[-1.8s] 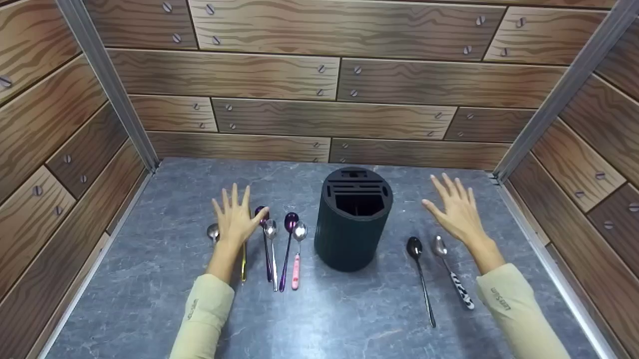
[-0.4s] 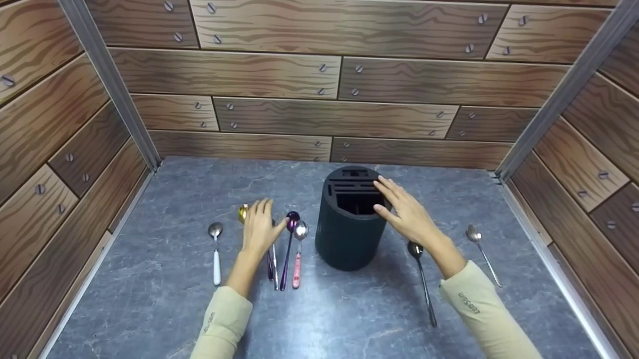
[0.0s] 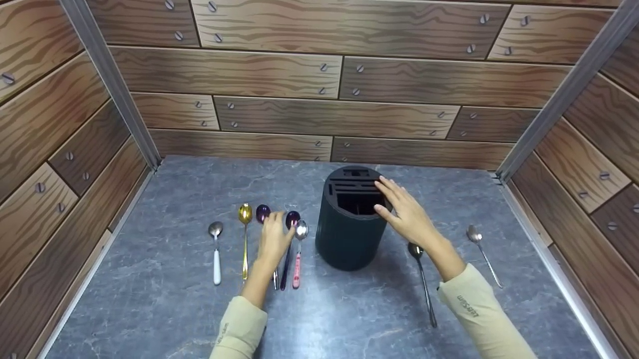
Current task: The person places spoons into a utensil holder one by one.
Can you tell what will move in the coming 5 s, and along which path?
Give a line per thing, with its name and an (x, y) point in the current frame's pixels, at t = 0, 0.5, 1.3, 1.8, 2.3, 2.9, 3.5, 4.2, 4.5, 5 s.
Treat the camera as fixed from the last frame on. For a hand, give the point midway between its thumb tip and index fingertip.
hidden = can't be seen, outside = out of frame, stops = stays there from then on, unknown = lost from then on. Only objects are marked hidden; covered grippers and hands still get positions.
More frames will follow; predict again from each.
spoon with pink handle: (299, 251) (299, 251) (301, 238) (301, 238) (301, 237) (302, 235) (302, 227) (303, 215) (304, 208) (307, 198)
left hand: (301, 223) (311, 243) (308, 244) (308, 246) (307, 250) (308, 249) (307, 242) (311, 229) (314, 223) (318, 213)

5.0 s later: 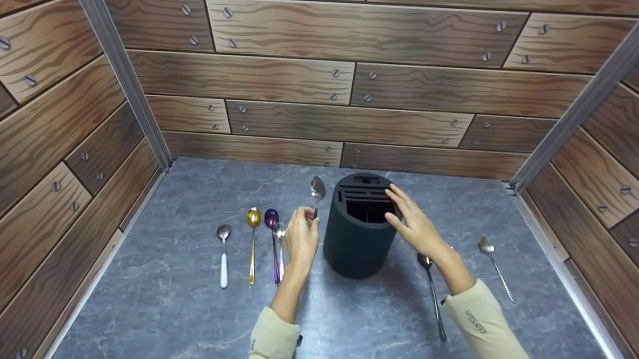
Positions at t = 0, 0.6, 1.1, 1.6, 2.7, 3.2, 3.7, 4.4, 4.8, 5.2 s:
spoon with pink handle: (316, 204) (321, 192) (330, 180) (343, 171) (364, 177) (367, 182) (366, 185) (366, 211) hidden hidden
left hand: (326, 220) (330, 208) (338, 195) (349, 184) (370, 190) (369, 197) (369, 198) (365, 200) (360, 200) (352, 200)

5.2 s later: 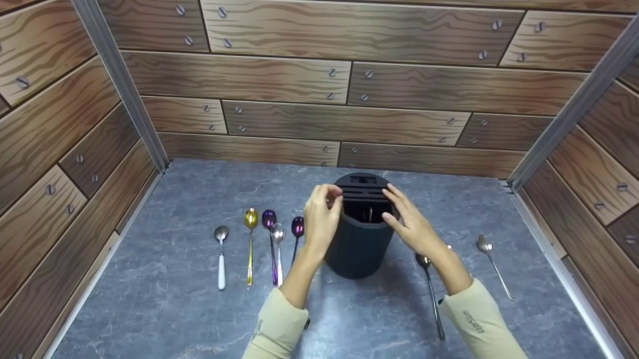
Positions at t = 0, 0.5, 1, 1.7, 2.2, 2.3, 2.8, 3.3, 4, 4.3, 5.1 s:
left hand: (349, 200) (335, 204) (330, 212) (322, 225) (312, 239) (309, 241) (302, 252) stops

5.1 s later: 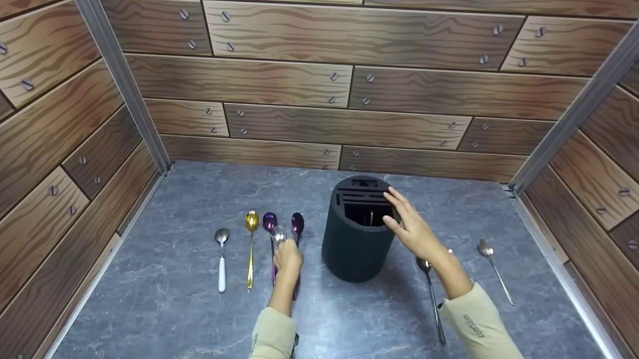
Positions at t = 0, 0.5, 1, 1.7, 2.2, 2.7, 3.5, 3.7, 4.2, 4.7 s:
long dark purple spoon: (298, 238) (300, 234) (301, 228) (305, 217) (306, 212) (309, 206) (314, 194) (316, 189) (323, 180) (336, 176)
left hand: (306, 253) (307, 246) (309, 239) (313, 225) (316, 218) (318, 213) (324, 198) (326, 195) (334, 185) (346, 183)

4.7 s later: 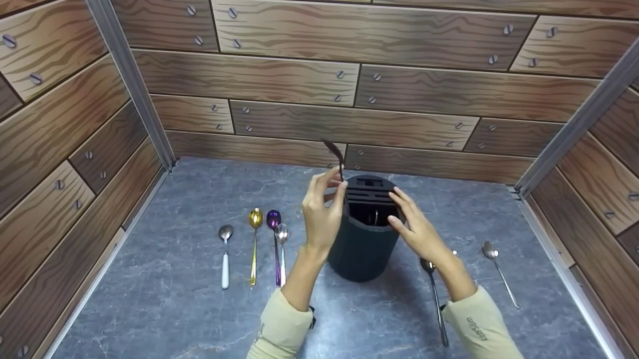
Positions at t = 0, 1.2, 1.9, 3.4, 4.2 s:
long dark purple spoon: (341, 175) (362, 198) (378, 206) stops
left hand: (352, 182) (361, 202) (349, 204) (321, 222) (304, 238)

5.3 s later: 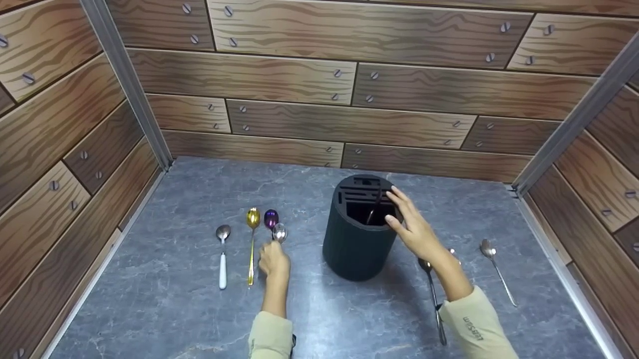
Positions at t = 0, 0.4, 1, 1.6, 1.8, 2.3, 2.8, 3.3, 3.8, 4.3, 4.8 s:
all-silver spoon: (280, 238) (280, 239) (287, 241) (289, 239) (287, 237) (289, 231) (296, 221) (300, 216) (307, 212) (312, 208) (314, 200)
left hand: (289, 252) (289, 252) (292, 252) (294, 254) (295, 252) (298, 245) (305, 237) (310, 228) (316, 222) (321, 217) (323, 207)

